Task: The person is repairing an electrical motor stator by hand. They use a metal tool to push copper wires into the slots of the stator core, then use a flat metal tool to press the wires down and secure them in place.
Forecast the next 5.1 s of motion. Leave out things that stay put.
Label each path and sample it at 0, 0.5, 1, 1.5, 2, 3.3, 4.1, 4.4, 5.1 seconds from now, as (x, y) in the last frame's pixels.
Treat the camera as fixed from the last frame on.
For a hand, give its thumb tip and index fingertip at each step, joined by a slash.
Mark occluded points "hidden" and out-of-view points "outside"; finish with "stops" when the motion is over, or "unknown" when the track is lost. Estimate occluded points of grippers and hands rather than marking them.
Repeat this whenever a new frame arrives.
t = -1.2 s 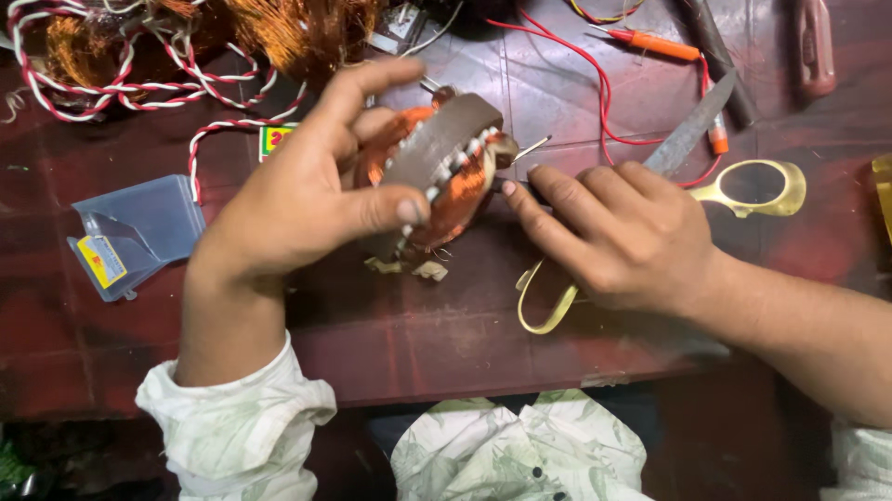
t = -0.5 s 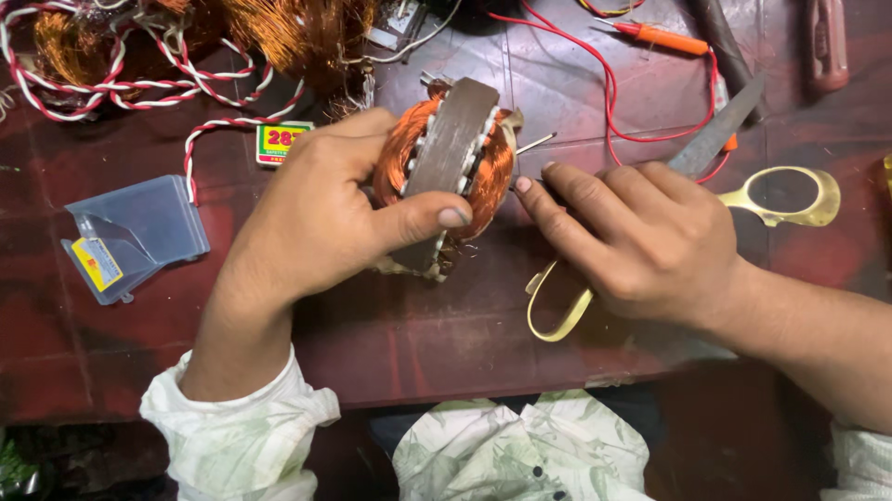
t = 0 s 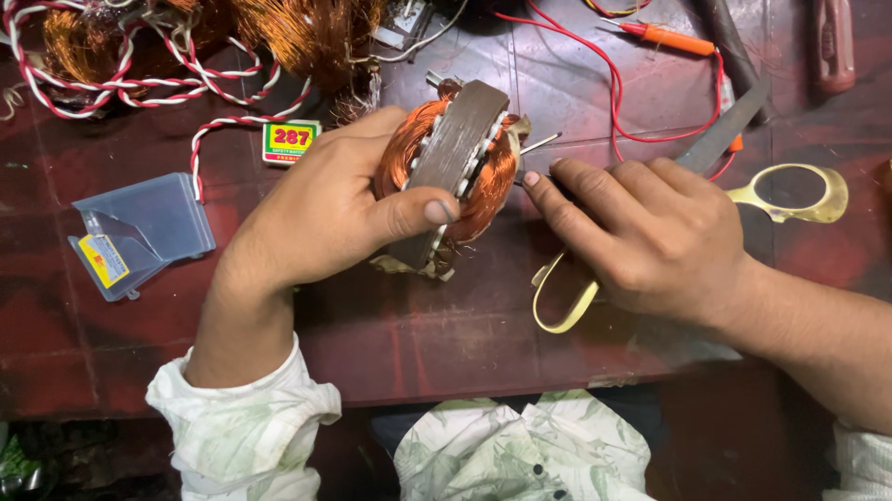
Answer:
motor stator with copper windings: (449, 170) (451, 171) (450, 174) (438, 154) (433, 151) (426, 139) (406, 137) (410, 137) (415, 138)
large brass-handled scissors: (661, 192) (664, 195) (681, 174) (679, 176) (685, 172) (661, 177) (651, 168) (656, 165) (662, 159)
left hand: (452, 217)/(449, 133) (449, 248)/(428, 184) (449, 220)/(460, 169) (405, 134)/(415, 82) (394, 118)/(424, 85) (347, 78)/(418, 100) (304, 60)/(401, 57) (308, 62)/(400, 54) (321, 64)/(403, 60)
right hand: (571, 212)/(537, 169) (573, 215)/(539, 171) (588, 212)/(547, 164) (581, 204)/(549, 159) (582, 212)/(554, 153) (579, 200)/(537, 156) (578, 191)/(535, 158) stops

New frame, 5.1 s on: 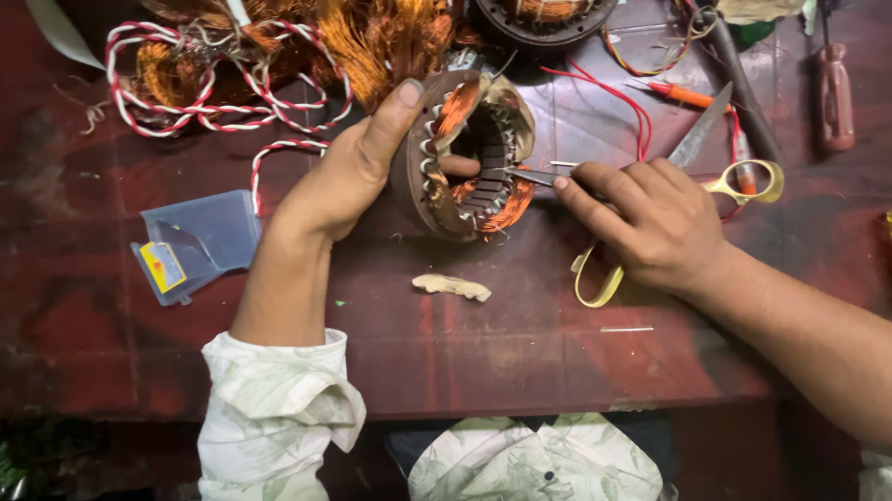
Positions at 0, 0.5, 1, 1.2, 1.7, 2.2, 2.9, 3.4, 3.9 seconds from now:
motor stator with copper windings: (463, 154) (463, 155) (459, 155) (460, 155) (458, 155) (462, 156) (489, 162) (508, 163) (524, 184)
large brass-handled scissors: (661, 184) (665, 183) (674, 178) (674, 179) (681, 183) (669, 185) (684, 162) (776, 106) (761, 92)
left hand: (407, 88)/(458, 99) (408, 87)/(457, 93) (397, 83)/(457, 92) (400, 84)/(457, 96) (397, 86)/(456, 96) (401, 86)/(457, 97) (434, 100)/(486, 125) (505, 193)/(483, 175) (524, 225)/(511, 146)
right hand: (597, 210)/(562, 177) (591, 212)/(561, 176) (602, 214)/(571, 176) (603, 214)/(569, 178) (610, 209)/(577, 173) (601, 212)/(569, 177) (616, 192)/(583, 157) (709, 146)/(656, 108) (721, 138)/(681, 81)

